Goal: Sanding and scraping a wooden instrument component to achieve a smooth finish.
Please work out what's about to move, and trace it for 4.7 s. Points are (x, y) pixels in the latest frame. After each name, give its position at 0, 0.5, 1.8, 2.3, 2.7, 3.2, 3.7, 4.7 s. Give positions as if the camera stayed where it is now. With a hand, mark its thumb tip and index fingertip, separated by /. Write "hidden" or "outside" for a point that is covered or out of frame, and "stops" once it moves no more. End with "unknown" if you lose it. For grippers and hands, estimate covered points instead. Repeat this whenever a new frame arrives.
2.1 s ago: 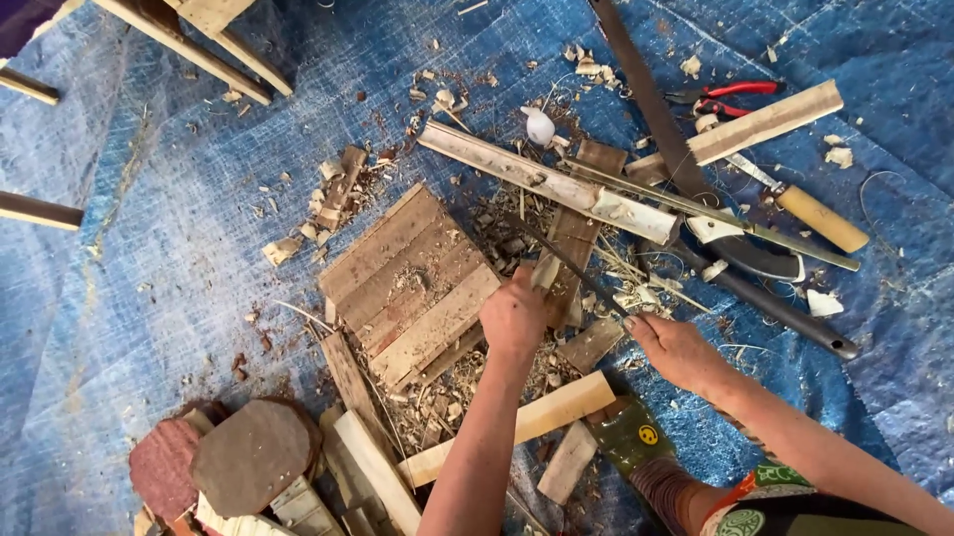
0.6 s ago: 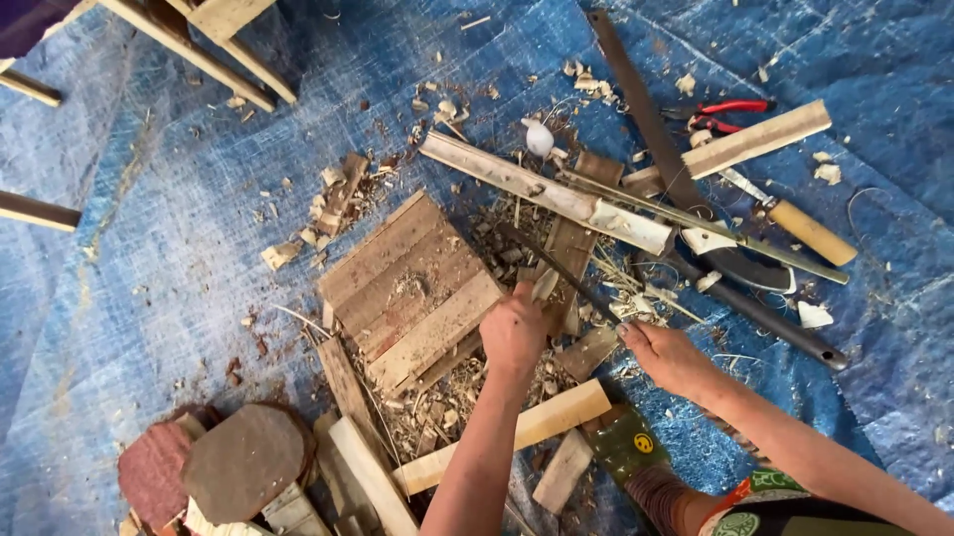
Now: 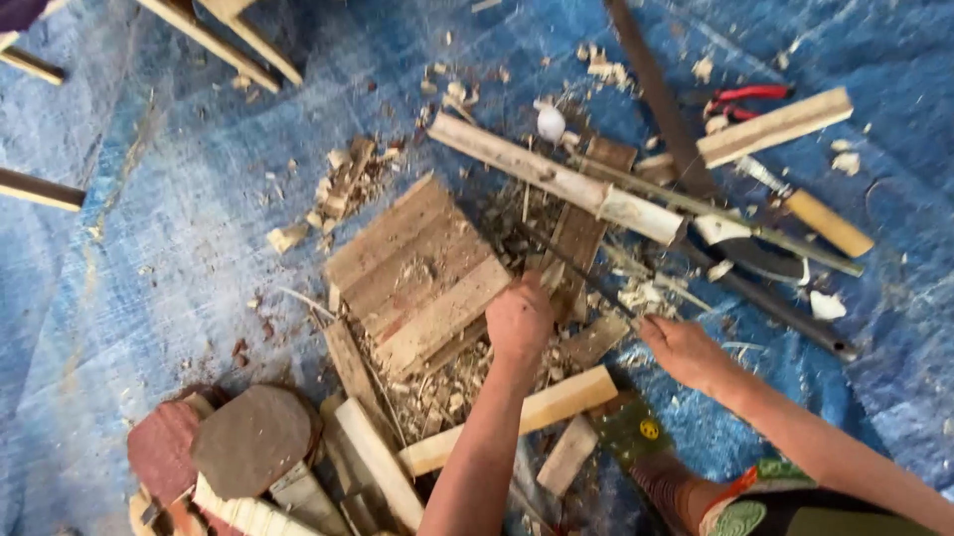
long dark machete: (593, 283) (599, 288) (592, 298) (576, 264) (595, 278) (594, 282) (593, 274) (577, 283)

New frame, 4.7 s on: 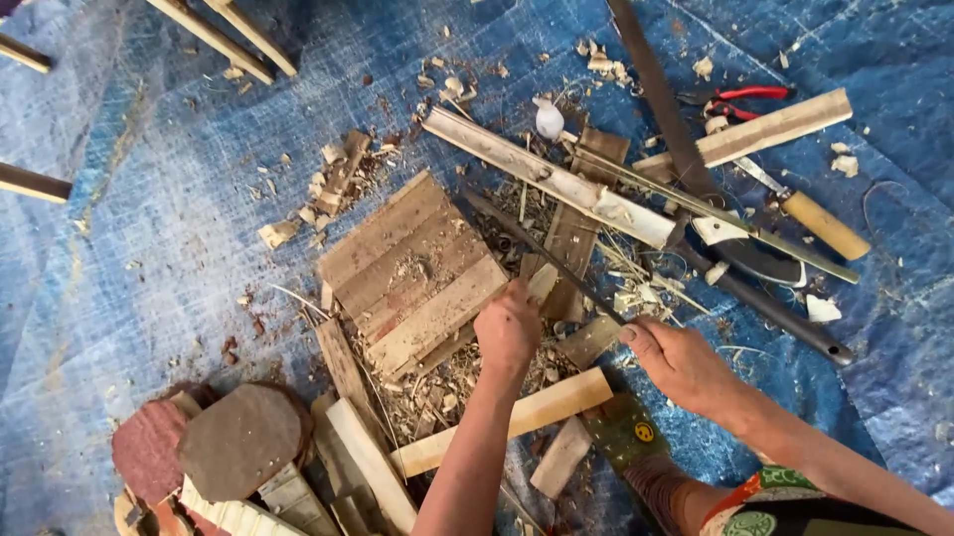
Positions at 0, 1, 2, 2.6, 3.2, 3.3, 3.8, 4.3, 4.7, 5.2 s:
long dark machete: (572, 278) (594, 281) (593, 274) (574, 274) (593, 295) (591, 289) (587, 272) (577, 281) (583, 301) (567, 293)
round light wooden disc: (540, 286) (549, 275) (545, 281) (527, 294) (542, 287) (548, 280) (550, 277) (546, 285) (540, 295) (525, 298)
left hand: (532, 299)/(522, 290) (538, 296)/(529, 281) (533, 297)/(528, 290) (520, 315)/(510, 302) (533, 300)/(529, 286) (537, 300)/(531, 286) (545, 296)/(533, 284) (536, 303)/(532, 286) (530, 305)/(524, 299) (521, 311)/(511, 301)
right hand: (636, 320)/(620, 327) (637, 319)/(628, 328) (646, 324)/(630, 327) (633, 325)/(619, 340) (628, 334)/(626, 353) (627, 328)/(625, 345) (641, 320)/(629, 332) (635, 321)/(621, 338) (630, 334)/(624, 340) (616, 343)/(609, 353)

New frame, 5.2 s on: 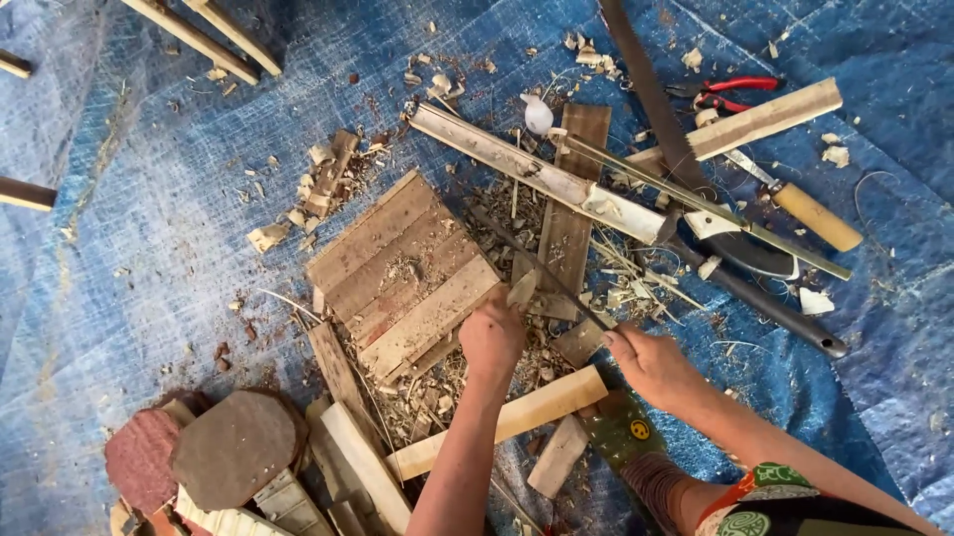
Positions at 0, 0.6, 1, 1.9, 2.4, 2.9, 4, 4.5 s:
long dark machete: (563, 287) (609, 278) (604, 294) (588, 295) (580, 296) (583, 296) (590, 290) (594, 286)
round light wooden disc: (520, 293) (539, 354) (532, 356) (533, 303) (527, 292) (535, 278) (545, 288) (536, 286)
left hand: (517, 307)/(507, 296) (595, 361)/(567, 322) (525, 340)/(498, 317) (530, 320)/(519, 310) (523, 305)/(524, 298) (546, 279)/(531, 266) (543, 301)/(532, 288) (538, 296)/(527, 296)
right hand: (614, 338)/(607, 347) (642, 313)/(633, 318) (639, 337)/(636, 345) (636, 337)/(628, 351) (631, 334)/(624, 352) (637, 340)/(626, 354) (645, 332)/(634, 344) (640, 329)/(640, 336)

